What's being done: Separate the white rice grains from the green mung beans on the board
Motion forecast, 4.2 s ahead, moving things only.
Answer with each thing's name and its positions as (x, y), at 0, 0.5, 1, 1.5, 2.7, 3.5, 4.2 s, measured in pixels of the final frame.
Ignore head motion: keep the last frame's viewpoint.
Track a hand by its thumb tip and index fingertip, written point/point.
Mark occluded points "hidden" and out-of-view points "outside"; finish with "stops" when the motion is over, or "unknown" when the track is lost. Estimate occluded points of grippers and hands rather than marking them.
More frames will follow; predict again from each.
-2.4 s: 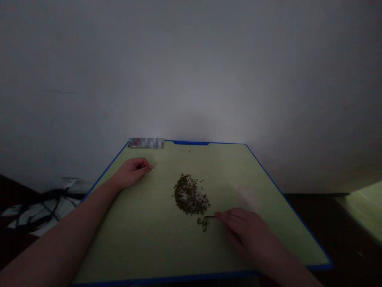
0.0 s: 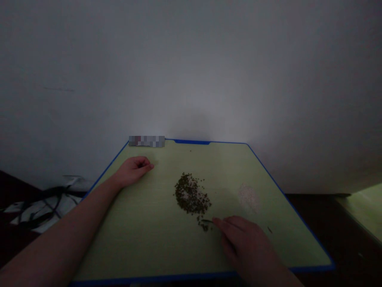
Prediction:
clear plastic protractor: (214, 226) (214, 228) (221, 222) (230, 216) (229, 213) (227, 216) (220, 218)
right hand: (226, 235)/(210, 221) (226, 238)/(210, 224) (230, 231)/(217, 216) (238, 223)/(226, 209) (237, 219)/(225, 204) (236, 221)/(222, 208) (231, 224)/(215, 212)

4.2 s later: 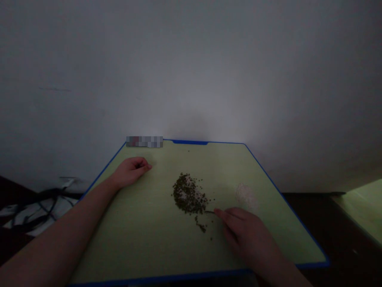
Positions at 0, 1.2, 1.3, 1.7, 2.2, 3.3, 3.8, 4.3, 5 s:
clear plastic protractor: (217, 218) (208, 218) (205, 218) (202, 232) (221, 227) (188, 243) (197, 253) (189, 253) (200, 260)
small cluster of green mung beans: (201, 226) (201, 226) (201, 226) (199, 232) (201, 243) (195, 250) (200, 267) (192, 271) hidden
right hand: (228, 224)/(212, 211) (219, 225)/(204, 214) (216, 225)/(202, 214) (214, 236)/(198, 226) (232, 228)/(220, 216) (203, 238)/(182, 235) (211, 248)/(195, 237) (202, 244)/(184, 239) (214, 253)/(197, 244)

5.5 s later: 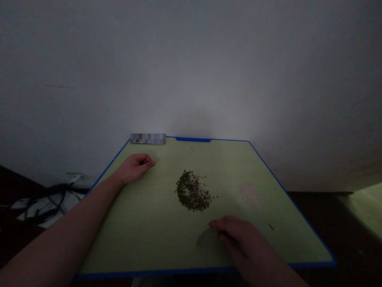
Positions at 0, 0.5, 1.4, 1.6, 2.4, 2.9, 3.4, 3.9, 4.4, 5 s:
clear plastic protractor: (209, 239) (208, 238) (225, 216) (234, 211) (231, 210) (242, 206) (229, 206) (227, 213) (238, 213) (241, 201)
right hand: (224, 234)/(210, 225) (222, 239)/(208, 226) (232, 219)/(225, 212) (241, 214)/(235, 208) (237, 211)/(229, 208) (248, 204)/(241, 199) (237, 207)/(229, 204) (234, 217)/(225, 213) (242, 210)/(236, 206) (248, 198)/(241, 193)

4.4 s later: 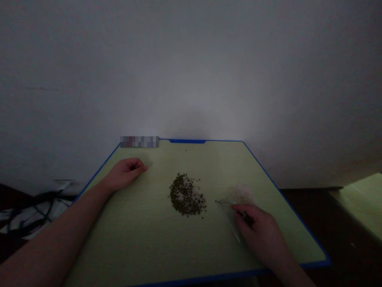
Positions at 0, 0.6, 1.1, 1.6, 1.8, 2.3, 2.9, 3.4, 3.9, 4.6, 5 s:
clear plastic protractor: (232, 217) (234, 204) (229, 196) (232, 209) (232, 198) (213, 215) (218, 228) (214, 233) (207, 230) (211, 237) (221, 226)
small cluster of green mung beans: hidden hidden hidden hidden hidden (198, 217) (194, 229) (193, 232) (193, 232) (192, 236) (192, 236)
right hand: (236, 214)/(230, 209) (241, 201)/(234, 196) (236, 196)/(228, 190) (239, 212)/(231, 204) (238, 199)/(230, 191) (220, 219)/(210, 211) (230, 234)/(217, 227) (228, 237)/(215, 232) (220, 232)/(207, 230) (227, 241)/(212, 235) (231, 231)/(221, 224)

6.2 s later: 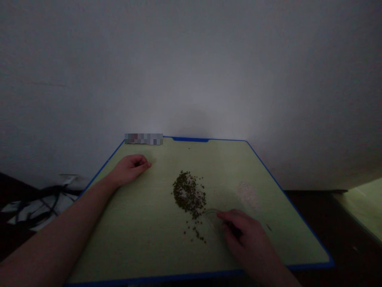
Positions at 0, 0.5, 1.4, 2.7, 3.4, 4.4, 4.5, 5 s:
clear plastic protractor: (216, 220) (222, 213) (222, 212) (221, 209) (232, 198) (219, 203) (219, 200) (236, 197)
right hand: (227, 227)/(214, 218) (231, 218)/(220, 209) (232, 216)/(222, 209) (230, 213)/(219, 205) (238, 200)/(230, 192) (227, 205)/(217, 197) (227, 202)/(217, 194) (245, 197)/(237, 187)

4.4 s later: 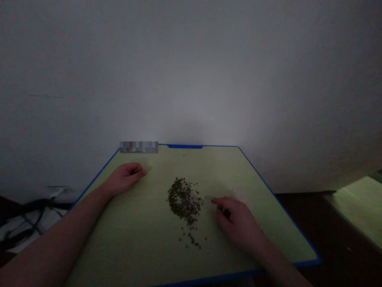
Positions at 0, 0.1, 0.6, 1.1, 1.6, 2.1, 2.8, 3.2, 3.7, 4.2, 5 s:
clear plastic protractor: (213, 207) (212, 205) (228, 201) (214, 216) (214, 217) (212, 215) (217, 211) (214, 212) (214, 211) (216, 212) (218, 210)
right hand: (220, 209)/(210, 202) (219, 206)/(210, 199) (236, 200)/(228, 191) (224, 216)/(213, 205) (225, 219)/(213, 207) (223, 216)/(212, 203) (225, 212)/(215, 201) (222, 213)/(213, 202) (223, 212)/(214, 201) (224, 212)/(215, 201) (227, 212)/(217, 200)

